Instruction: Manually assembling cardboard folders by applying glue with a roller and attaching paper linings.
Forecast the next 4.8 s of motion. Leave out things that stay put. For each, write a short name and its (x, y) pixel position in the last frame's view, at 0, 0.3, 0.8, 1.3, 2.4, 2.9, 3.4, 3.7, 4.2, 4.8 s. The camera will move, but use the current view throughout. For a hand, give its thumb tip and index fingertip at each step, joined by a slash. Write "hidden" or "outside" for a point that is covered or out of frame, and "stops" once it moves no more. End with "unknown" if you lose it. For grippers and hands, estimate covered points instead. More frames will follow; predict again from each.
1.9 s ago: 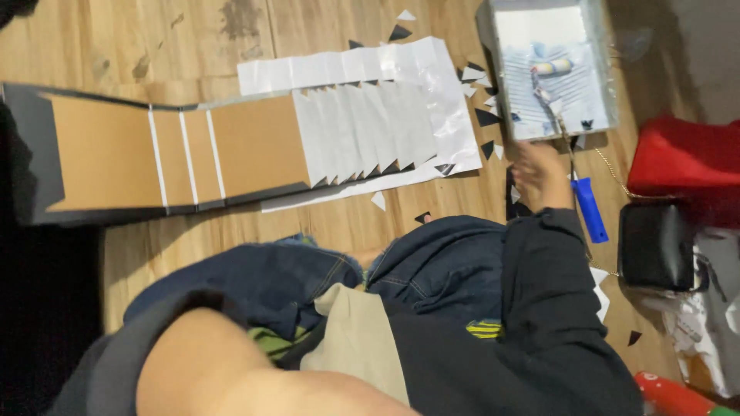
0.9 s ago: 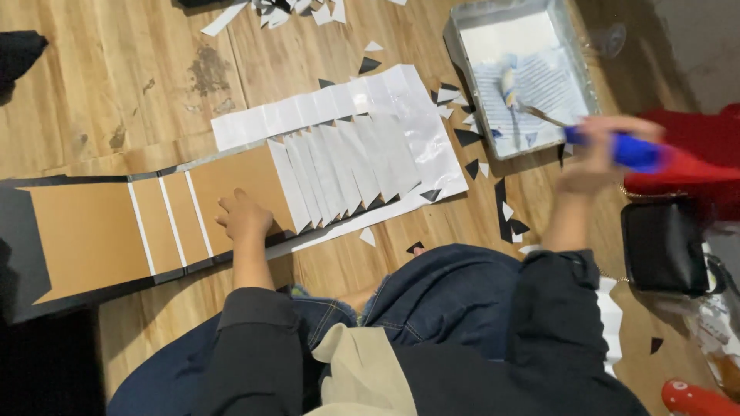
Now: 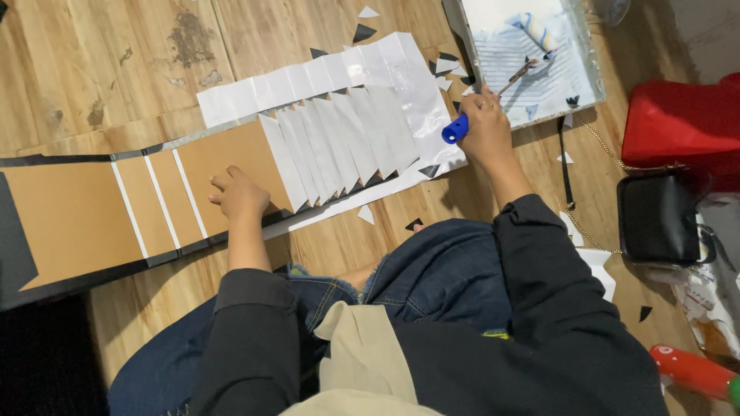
glue roller with blue handle: (509, 83) (493, 99) (442, 115) (294, 137) (426, 118) (366, 99) (218, 62) (227, 50) (423, 62) (378, 96)
left hand: (265, 195)/(229, 174) (269, 194)/(231, 175) (257, 198)/(245, 162) (258, 201)/(243, 156) (246, 200)/(244, 155) (251, 206)/(242, 154) (249, 201)/(242, 161) (248, 189)/(245, 160) (258, 213)/(240, 159) (258, 215)/(241, 159)
right hand: (454, 119)/(466, 115) (428, 128)/(449, 129) (430, 120)/(449, 118) (506, 56)/(488, 83) (553, 46)/(552, 76) (480, 55)/(509, 42) (353, 12)/(360, 17) (355, 15)/(359, 30) outside/(528, 20) (489, 31)/(506, 31)

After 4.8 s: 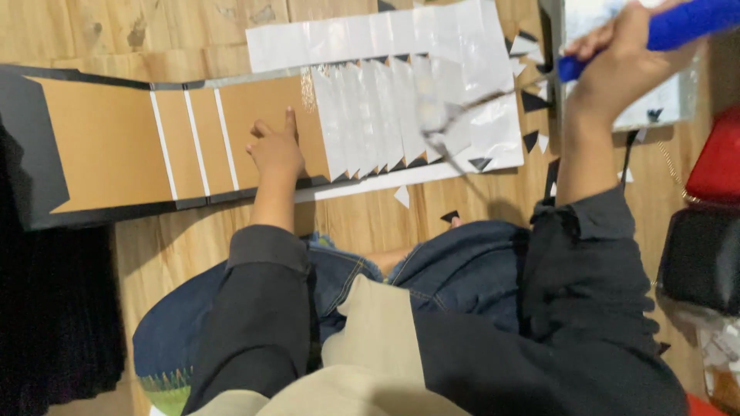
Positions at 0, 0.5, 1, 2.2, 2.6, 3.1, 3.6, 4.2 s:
glue roller with blue handle: (555, 74) (481, 146) (587, 128) (613, 112) (496, 135) (681, 123) (650, 158) (644, 158)
left hand: (296, 171)/(287, 107) (287, 160)/(290, 107) (289, 163)/(288, 109) (290, 158)/(289, 109) (289, 160)/(285, 110) (287, 154)/(284, 110) (293, 161)/(288, 116) (298, 158)/(288, 113)
right hand: (627, 6)/(652, 10) (519, 92)/(535, 99) (685, 75)/(707, 82) (723, 76)/(736, 79) (552, 89)/(578, 90) outside (634, 192)/(658, 208) (502, 121)/(486, 136)

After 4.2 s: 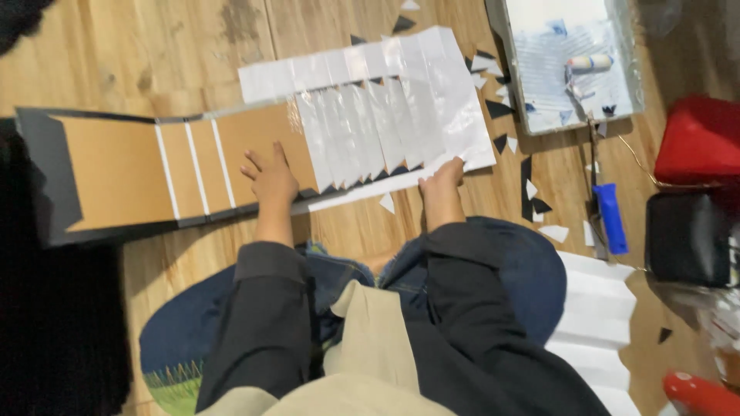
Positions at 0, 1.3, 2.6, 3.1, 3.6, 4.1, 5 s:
left hand: (284, 185)/(273, 146) (283, 188)/(273, 152) (273, 197)/(309, 197) (282, 176)/(277, 195) (284, 171)/(282, 185) (223, 185)/(225, 218) (233, 178)/(231, 210)
right hand: (467, 137)/(457, 153) (427, 159)/(426, 165) (425, 134)/(420, 134) (435, 135)/(419, 150) (322, 169)/(343, 163) (316, 166)/(337, 161) (319, 152)/(332, 149)

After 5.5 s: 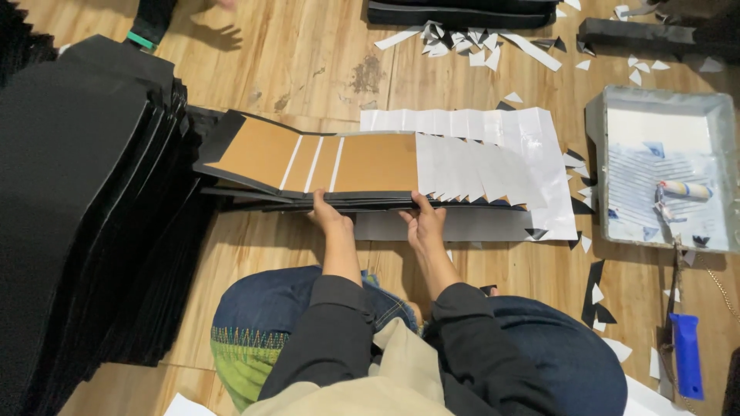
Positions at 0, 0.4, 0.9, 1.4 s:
left hand: (320, 188)/(315, 202) (331, 185)/(317, 195) (328, 192)/(315, 197) (348, 172)/(340, 175)
right hand: (415, 193)/(427, 197) (426, 196)/(434, 201) (424, 198)/(428, 200) (473, 192)/(482, 193)

